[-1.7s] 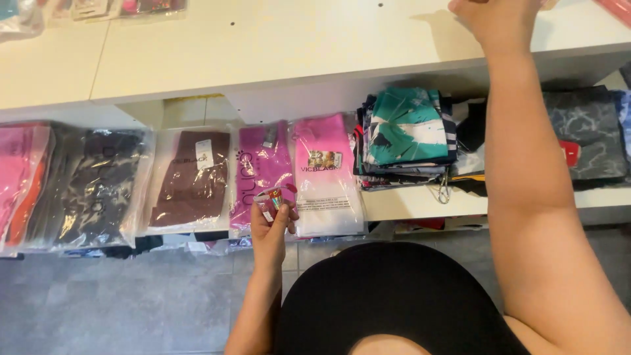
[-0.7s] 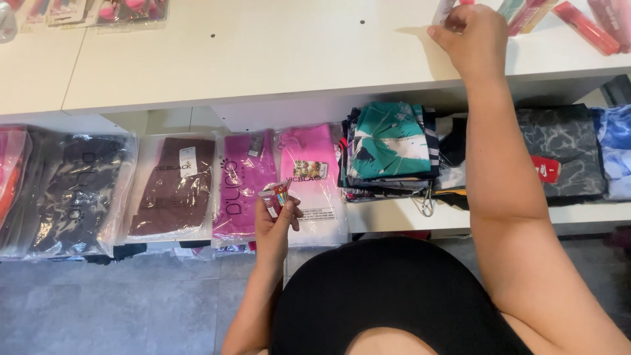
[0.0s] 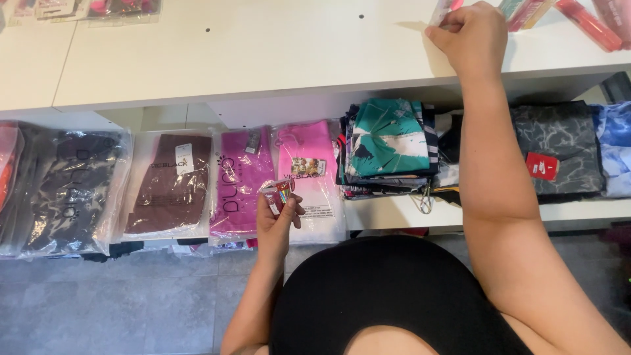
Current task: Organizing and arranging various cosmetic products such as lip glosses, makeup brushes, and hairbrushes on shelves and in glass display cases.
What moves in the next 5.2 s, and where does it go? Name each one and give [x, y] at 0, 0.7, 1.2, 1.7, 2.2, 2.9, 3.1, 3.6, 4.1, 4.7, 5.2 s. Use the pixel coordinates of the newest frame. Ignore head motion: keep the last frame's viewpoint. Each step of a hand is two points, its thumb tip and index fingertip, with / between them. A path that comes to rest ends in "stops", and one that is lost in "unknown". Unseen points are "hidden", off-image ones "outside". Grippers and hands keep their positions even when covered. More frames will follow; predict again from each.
clear lip gloss tube: [443, 12] hidden hidden hidden hidden hidden hidden [430, 20] stops
red lip gloss tube: [284, 194] [297, 170] [329, 152] [332, 152] [370, 103] [391, 18] [391, 17] [387, 21] stops
pink lip gloss tube: [272, 202] [286, 180] [321, 161] [323, 160] [319, 144] [316, 169] [313, 169] [311, 158] [364, 147] [425, 93] [426, 60]
left hand: [291, 199]/[286, 195] [300, 182]/[297, 170] [331, 158]/[335, 153] [337, 157]/[338, 148] [343, 148]/[337, 131] [335, 171]/[334, 161] [331, 172]/[331, 162] [324, 164]/[331, 155] [367, 147]/[378, 147] [418, 106]/[439, 95] [400, 114]/[414, 109]
right hand: [427, 25]/[444, 29] [440, 46]/[453, 38] [337, 188]/[339, 176] [342, 179]/[345, 173] [355, 122]/[370, 115] [384, 25]/[393, 26] [384, 23]/[393, 31] [388, 50]/[404, 44] [364, 187]/[361, 182] [426, 123]/[429, 118] [430, 78]/[434, 71]

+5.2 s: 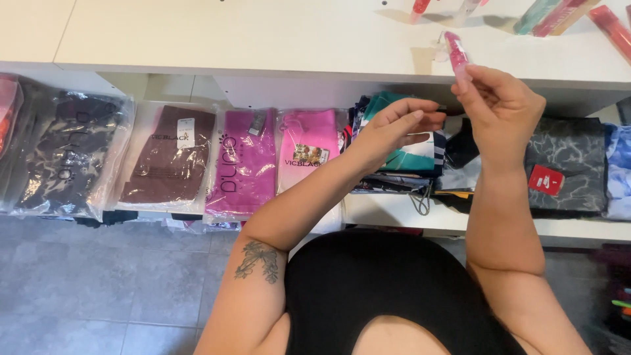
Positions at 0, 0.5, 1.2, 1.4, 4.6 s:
pink lip gloss tube: [457, 57] [456, 50] [424, 59] [424, 61] [444, 23]
left hand: [421, 111]/[436, 108] [415, 112]/[423, 104] [431, 89]/[426, 60] [429, 89]/[423, 61] unknown
right hand: [459, 76]/[465, 69] [469, 85]/[460, 71] [436, 51]/[453, 36] [438, 48]/[454, 33] [496, 137]/[478, 165]

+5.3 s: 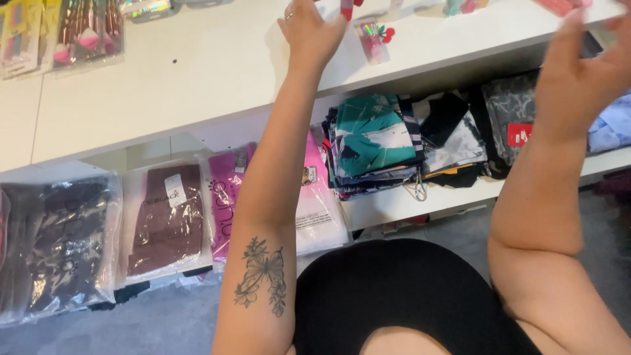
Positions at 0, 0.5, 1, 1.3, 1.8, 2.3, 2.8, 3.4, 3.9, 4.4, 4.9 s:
red lip gloss tube: [347, 8] outside outside outside outside outside hidden hidden hidden hidden hidden
left hand: [338, 18]/outside [327, 13]/outside [326, 12]/outside [328, 12]/outside [302, 87]/[292, 59] [298, 321]/[283, 313] outside outside outside outside outside

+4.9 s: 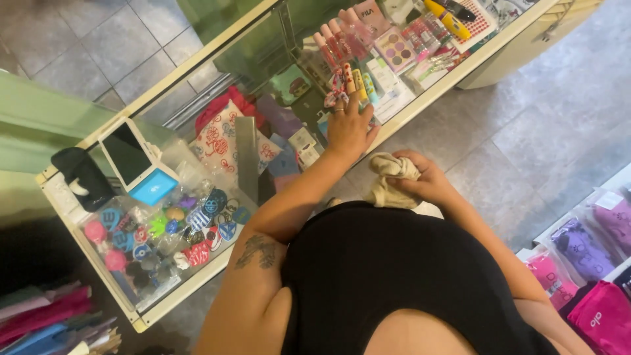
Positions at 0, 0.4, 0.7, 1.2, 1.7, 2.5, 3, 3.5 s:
beige cloth: [393, 179] [405, 182] [405, 179] [347, 146] [312, 149] [313, 99] stops
mint green lip balm: [356, 107] [354, 107] [350, 108] hidden hidden [324, 125] [517, 169] outside
lilac lip balm: hidden hidden hidden hidden hidden [313, 124] [471, 150] outside
left hand: [378, 126]/[369, 105] [362, 122]/[343, 104] [348, 121]/[335, 110] [331, 129]/[330, 129] [310, 144]/[297, 132] [327, 135]/[309, 113] [481, 148]/[486, 139] outside
right hand: [388, 185]/[389, 159] [401, 187]/[407, 163] [399, 182]/[406, 160] [342, 152]/[337, 134] [311, 165]/[301, 149] [323, 139]/[328, 109] [528, 172]/[519, 161] outside

